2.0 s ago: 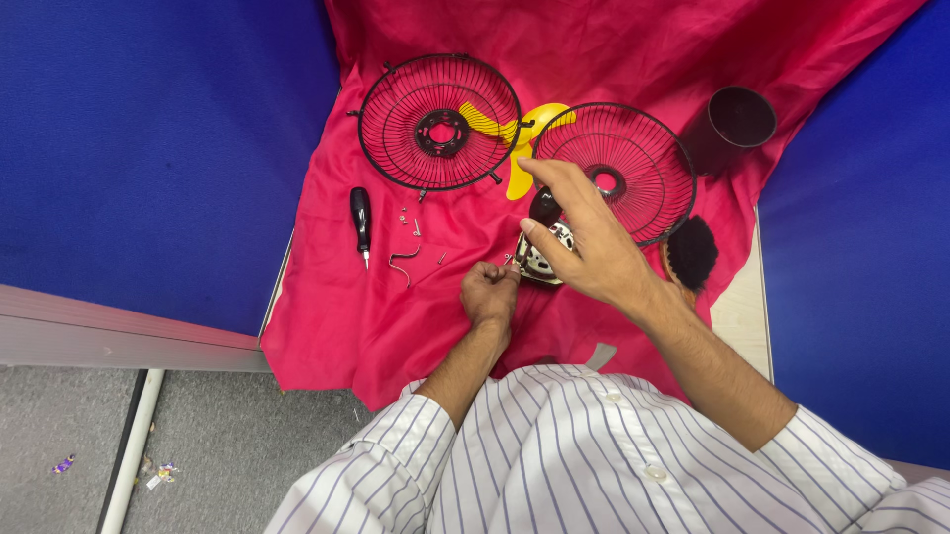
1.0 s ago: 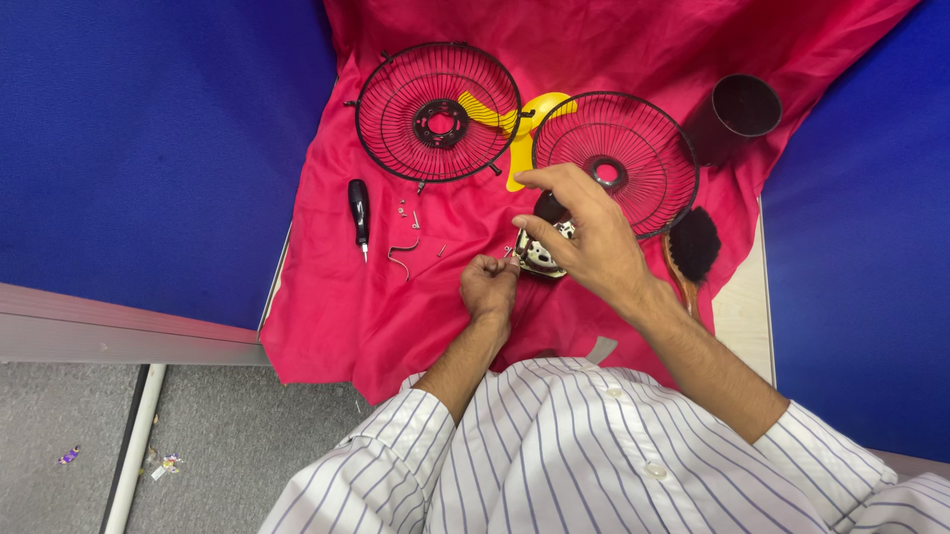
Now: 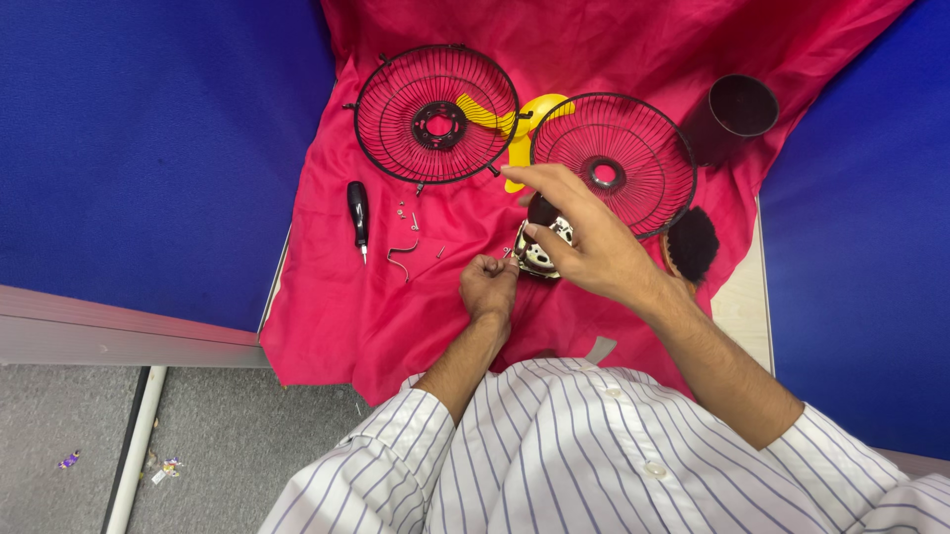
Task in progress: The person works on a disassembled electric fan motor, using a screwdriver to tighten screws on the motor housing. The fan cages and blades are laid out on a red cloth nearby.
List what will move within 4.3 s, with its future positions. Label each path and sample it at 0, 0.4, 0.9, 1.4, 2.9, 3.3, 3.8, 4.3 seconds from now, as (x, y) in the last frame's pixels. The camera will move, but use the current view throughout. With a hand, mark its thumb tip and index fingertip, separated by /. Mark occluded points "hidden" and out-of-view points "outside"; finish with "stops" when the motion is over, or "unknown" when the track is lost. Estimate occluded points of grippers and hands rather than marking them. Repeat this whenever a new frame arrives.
right hand: (529, 235)/(504, 173) (519, 240)/(509, 187) (527, 227)/(530, 167) (530, 229)/(522, 155) (518, 225)/(522, 152) (526, 227)/(527, 155) (517, 238)/(509, 176) (524, 225)/(527, 164)

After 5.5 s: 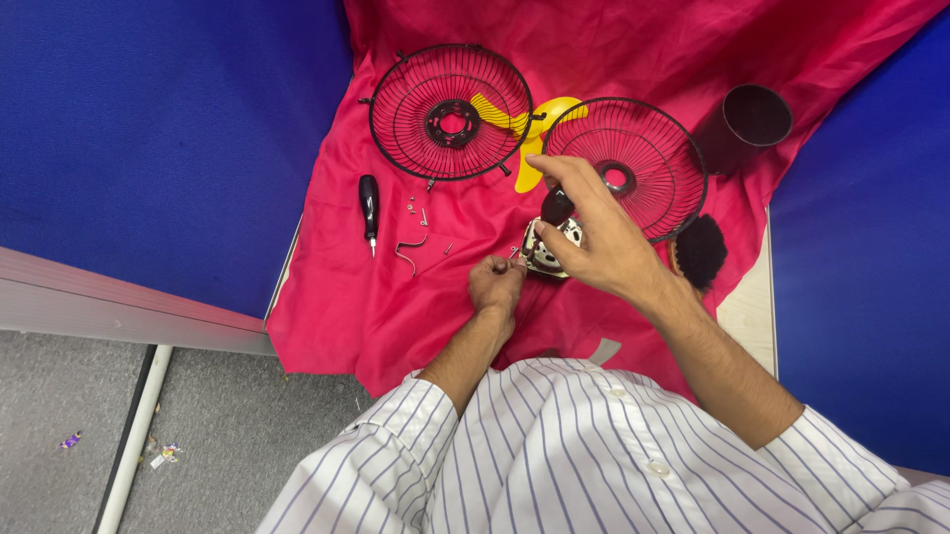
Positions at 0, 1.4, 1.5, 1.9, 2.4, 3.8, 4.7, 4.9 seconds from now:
right hand: (538, 231)/(532, 158) (533, 217)/(540, 159) (536, 215)/(545, 144) (538, 218)/(533, 155) (535, 231)/(523, 176) (538, 231)/(532, 150) (533, 228)/(525, 170) (533, 217)/(535, 149)

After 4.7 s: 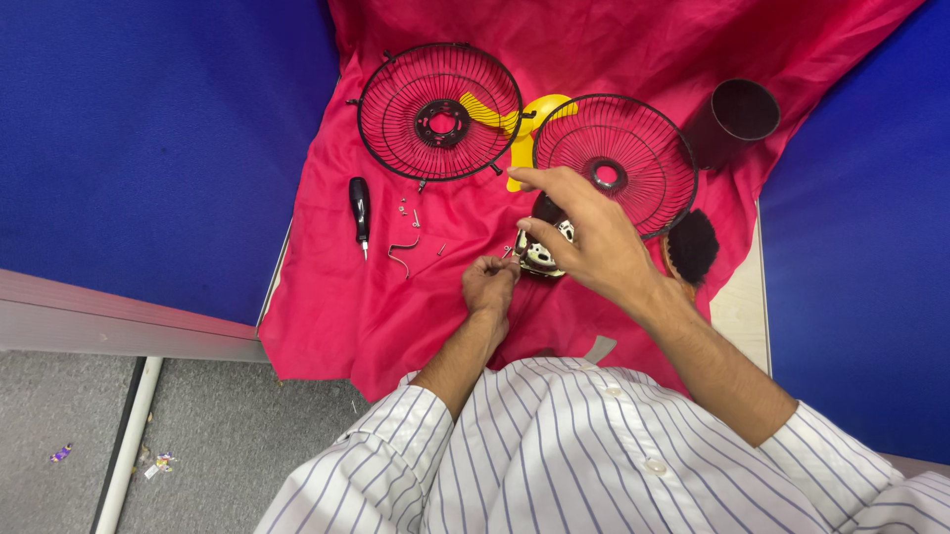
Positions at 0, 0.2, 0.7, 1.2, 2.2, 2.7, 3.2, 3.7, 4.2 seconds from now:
long black-handled screwdriver: (542, 214) (547, 206) (547, 201) (538, 202) (558, 176) (561, 173) (560, 174) (551, 174) (552, 180)
left hand: (516, 260)/(504, 265) (517, 260)/(505, 265) (516, 261)/(503, 262) (518, 258)/(506, 262) (517, 253)/(508, 251) (519, 249)/(509, 248) stops
right hand: (525, 230)/(515, 172) (525, 220)/(525, 151) (535, 220)/(524, 156) (528, 222)/(512, 168) (537, 195)/(546, 132) (560, 176)/(566, 113) (556, 182)/(557, 127) (557, 190)/(543, 132) (558, 195)/(536, 150)

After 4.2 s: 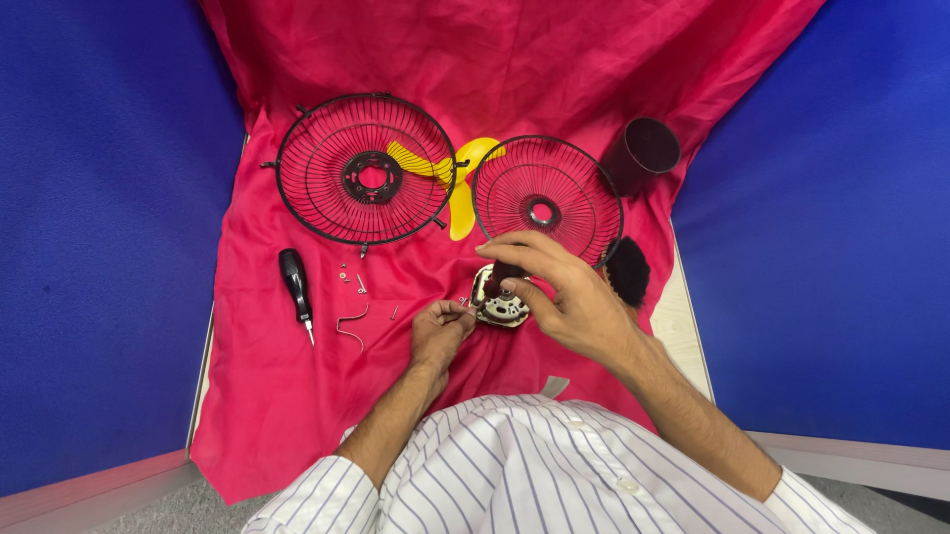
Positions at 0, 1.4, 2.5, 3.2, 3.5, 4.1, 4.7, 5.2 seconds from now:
metal fan motor: (502, 298) (505, 316) (508, 320) (507, 331) (507, 327) (502, 330) stops
left hand: (473, 315)/(467, 310) (475, 305)/(466, 297) (479, 306)/(472, 306) (478, 309)/(472, 314) (480, 304)/(478, 309) (514, 327)/(496, 294) stops
right hand: (508, 290)/(482, 253) (510, 300)/(504, 276) (514, 304)/(492, 292) (514, 291)/(505, 278) (513, 299)/(501, 278) (513, 286)/(501, 269) (514, 299)/(496, 284) (506, 294)/(498, 279)

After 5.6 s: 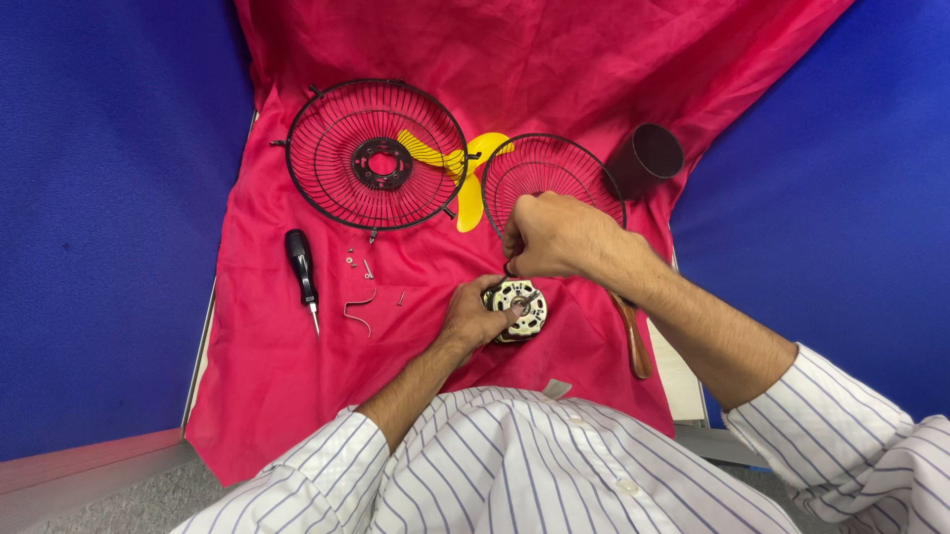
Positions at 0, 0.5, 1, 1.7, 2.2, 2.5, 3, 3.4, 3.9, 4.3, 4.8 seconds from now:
long black-handled screwdriver: (515, 258) (523, 266) (578, 293) (566, 300) (561, 301) (563, 300) (573, 274) (581, 285) (555, 280) (545, 293) (565, 280)
long silver bolt: (368, 270) (368, 270) (368, 270) (368, 270) (394, 281) (388, 287) (397, 276) (502, 281) (507, 288) (515, 303) (528, 309)
left hand: (520, 313)/(505, 279) (521, 310)/(497, 286) (512, 323)/(488, 305) (391, 298)/(380, 278) (388, 303)/(382, 283) (376, 308)/(376, 290) (385, 293)/(386, 278) (509, 295)/(515, 280) (512, 299)/(517, 281) (514, 296)/(513, 284) (486, 289)/(482, 274)
right hand: (522, 271)/(520, 255) (523, 258)/(538, 260) (596, 306)/(591, 297) (582, 315)/(577, 299) (576, 316)/(572, 301) (575, 316)/(573, 301) (588, 302)/(582, 282) (536, 317)/(548, 305) (517, 315)/(524, 295) (520, 316)/(523, 295) (538, 301)/(542, 295)

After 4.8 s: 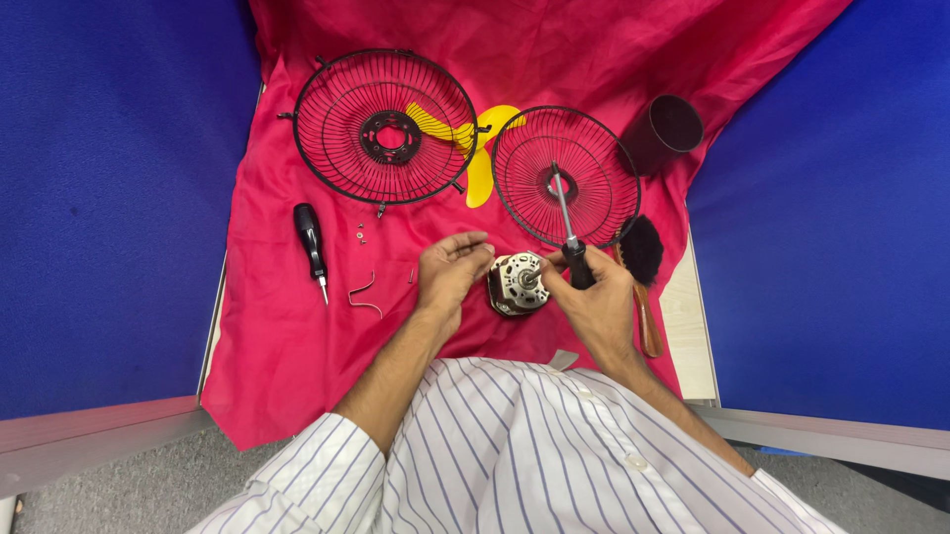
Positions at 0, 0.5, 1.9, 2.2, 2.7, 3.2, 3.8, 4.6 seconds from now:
long black-handled screwdriver: (573, 243) (564, 229) (484, 245) (487, 235) (476, 239) (480, 238) (477, 243) (474, 250)
long silver bolt: (536, 273) (529, 254) (487, 277) (486, 280) (484, 287) hidden hidden hidden
left hand: (491, 250)/(487, 236) (480, 266)/(474, 246) (483, 280)/(478, 264) (484, 280)/(480, 265) stops
right hand: (544, 264)/(549, 258) (539, 262)/(540, 263) (503, 282)/(514, 274) (499, 280)/(505, 268) (496, 286)/(498, 275) (499, 273)/(505, 268) (497, 280)/(503, 271) (497, 286)/(502, 277)

